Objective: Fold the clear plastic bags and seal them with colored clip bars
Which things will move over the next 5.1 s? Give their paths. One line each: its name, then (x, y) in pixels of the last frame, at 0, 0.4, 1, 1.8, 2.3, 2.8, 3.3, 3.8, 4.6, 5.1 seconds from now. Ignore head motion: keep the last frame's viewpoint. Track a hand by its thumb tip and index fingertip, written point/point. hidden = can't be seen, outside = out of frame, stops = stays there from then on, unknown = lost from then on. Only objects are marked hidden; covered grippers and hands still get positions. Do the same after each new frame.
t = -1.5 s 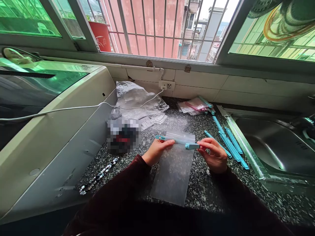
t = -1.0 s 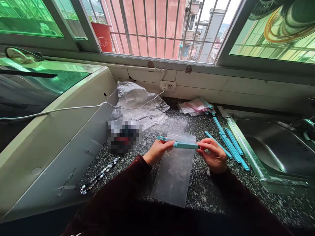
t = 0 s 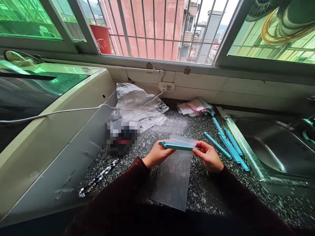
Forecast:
small clear plastic bag: (174, 171) (175, 172) (176, 170) (167, 169) (167, 169) (167, 171) (171, 166) (170, 166) (171, 163) (190, 121)
blue clip bar: (178, 146) (178, 145) (179, 144) (179, 146) (179, 146) (178, 146) (178, 139) (178, 143) (181, 140) (205, 110)
left hand: (180, 150)/(173, 152) (180, 150)/(175, 152) (179, 147)/(176, 146) (175, 140)/(169, 144) (174, 141)/(168, 145) (173, 140)/(166, 145) (168, 135)/(164, 141) (170, 136)/(165, 143) (176, 145)/(174, 146) (179, 124)/(176, 125)
right hand: (193, 150)/(193, 146) (192, 150)/(194, 147) (193, 149)/(196, 146) (188, 155)/(190, 155) (188, 156)/(191, 156) (187, 155)/(191, 156) (185, 154)/(187, 156) (189, 151)/(191, 148) (192, 148)/(193, 149) (209, 119)/(213, 122)

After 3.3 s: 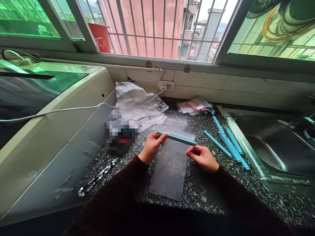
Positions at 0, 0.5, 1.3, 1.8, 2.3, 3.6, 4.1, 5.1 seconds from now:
small clear plastic bag: (170, 165) (170, 165) (171, 162) (190, 119) (193, 103) (189, 109) stops
blue clip bar: (177, 138) (178, 142) (181, 139) (205, 109) (207, 102) (204, 105) stops
large clear plastic bag: (138, 100) (138, 100) (138, 100) (138, 100) (138, 100) (139, 109) (156, 111) (163, 195)
left hand: (167, 134)/(164, 140) (169, 135)/(164, 142) (176, 144)/(174, 145) (179, 123)/(176, 124) (181, 105)/(180, 107) (158, 128)/(158, 127) (158, 127)/(161, 125) outside
right hand: (185, 153)/(187, 155) (189, 149)/(190, 147) (192, 146)/(192, 148) (209, 117)/(213, 120) (206, 106)/(207, 108) (165, 114)/(164, 115) (187, 120)/(188, 123) (212, 181)/(211, 185)

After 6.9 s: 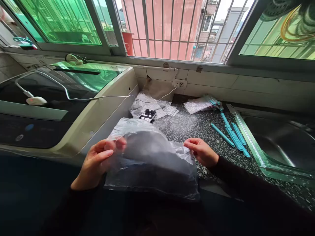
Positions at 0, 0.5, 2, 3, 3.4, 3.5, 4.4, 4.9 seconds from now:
large clear plastic bag: (152, 159) (182, 145) (184, 146) (185, 152) (188, 154) (186, 154) (189, 159) (180, 172)
left hand: (114, 149)/(110, 155) (145, 124)/(144, 126) (156, 151)/(153, 155) (179, 168)/(182, 165) (177, 145)/(176, 136) (174, 144)/(171, 134) (183, 174)/(188, 172) (157, 167)/(163, 165)
right hand: (185, 142)/(186, 148) (217, 127)/(218, 130) (205, 138)/(209, 144) (208, 164)/(210, 170) (199, 148)/(197, 141) (201, 149)/(199, 142) (218, 155)/(223, 159) (203, 148)/(196, 146)

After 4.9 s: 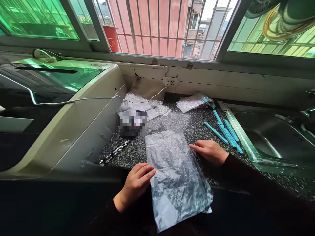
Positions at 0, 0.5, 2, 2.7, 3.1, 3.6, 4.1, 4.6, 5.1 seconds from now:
large clear plastic bag: (176, 177) (168, 176) (162, 149) (164, 148) (166, 154) (167, 156) (167, 154) (169, 157) (167, 164)
left hand: (151, 174)/(158, 172) (143, 171)/(150, 168) (138, 156)/(138, 163) (150, 159)/(145, 169) (150, 148)/(152, 148) (157, 168)/(155, 165) (155, 151)/(156, 145) (153, 173)/(157, 171) (156, 189)/(158, 186)
right hand: (198, 148)/(191, 146) (197, 177)/(190, 161) (178, 151)/(185, 158) (174, 150)/(176, 150) (178, 149)/(179, 150) (180, 143)/(181, 142) (184, 139)/(184, 137) (192, 160)/(190, 159) (188, 160)/(184, 160)

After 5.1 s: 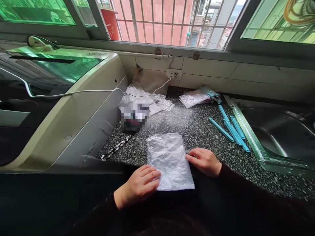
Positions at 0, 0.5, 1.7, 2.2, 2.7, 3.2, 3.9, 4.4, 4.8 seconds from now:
large clear plastic bag: (169, 161) (169, 163) (169, 148) (169, 147) (169, 148) (168, 145) (191, 136) (184, 140) (187, 136)
left hand: (158, 186)/(160, 183) (152, 174)/(157, 171) (155, 152)/(151, 161) (159, 154)/(170, 148) (163, 156)/(173, 149) (172, 152)/(175, 147) (192, 121)/(189, 124) (184, 118)/(180, 125) (189, 131)/(187, 133)
right hand: (190, 157)/(186, 157) (189, 160)/(184, 157) (187, 151)/(191, 159) (186, 154)/(186, 148) (186, 154)/(185, 146) (187, 153)/(183, 145) (204, 122)/(204, 125) (192, 124)/(194, 129) (197, 121)/(197, 125)

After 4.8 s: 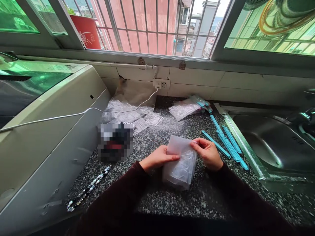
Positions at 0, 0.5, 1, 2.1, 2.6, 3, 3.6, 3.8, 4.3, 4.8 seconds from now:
large clear plastic bag: (180, 162) (178, 172) (178, 166) (180, 177) (175, 163) (173, 163) (171, 164) (169, 160) (170, 165) (176, 169)
blue clip bar: (216, 124) (216, 124) (216, 124) (216, 124) (216, 124) (216, 122) (203, 117) (192, 138) (201, 133) (196, 139)
left hand: (181, 157)/(180, 156) (176, 142)/(174, 148) (180, 153)/(179, 156) (183, 168)/(183, 165) (179, 153)/(176, 149) (177, 152)/(175, 149) (176, 152)/(173, 150) (174, 148)/(171, 146) (176, 152)/(174, 152) (178, 154)/(180, 150)
right hand: (190, 143)/(191, 146) (186, 149)/(189, 152) (188, 146)/(191, 151) (186, 150)/(190, 155) (220, 135)/(221, 136) (217, 125)/(221, 127) (201, 120)/(204, 124) (192, 140)/(193, 143) (199, 137)/(198, 136) (190, 142)/(191, 143)

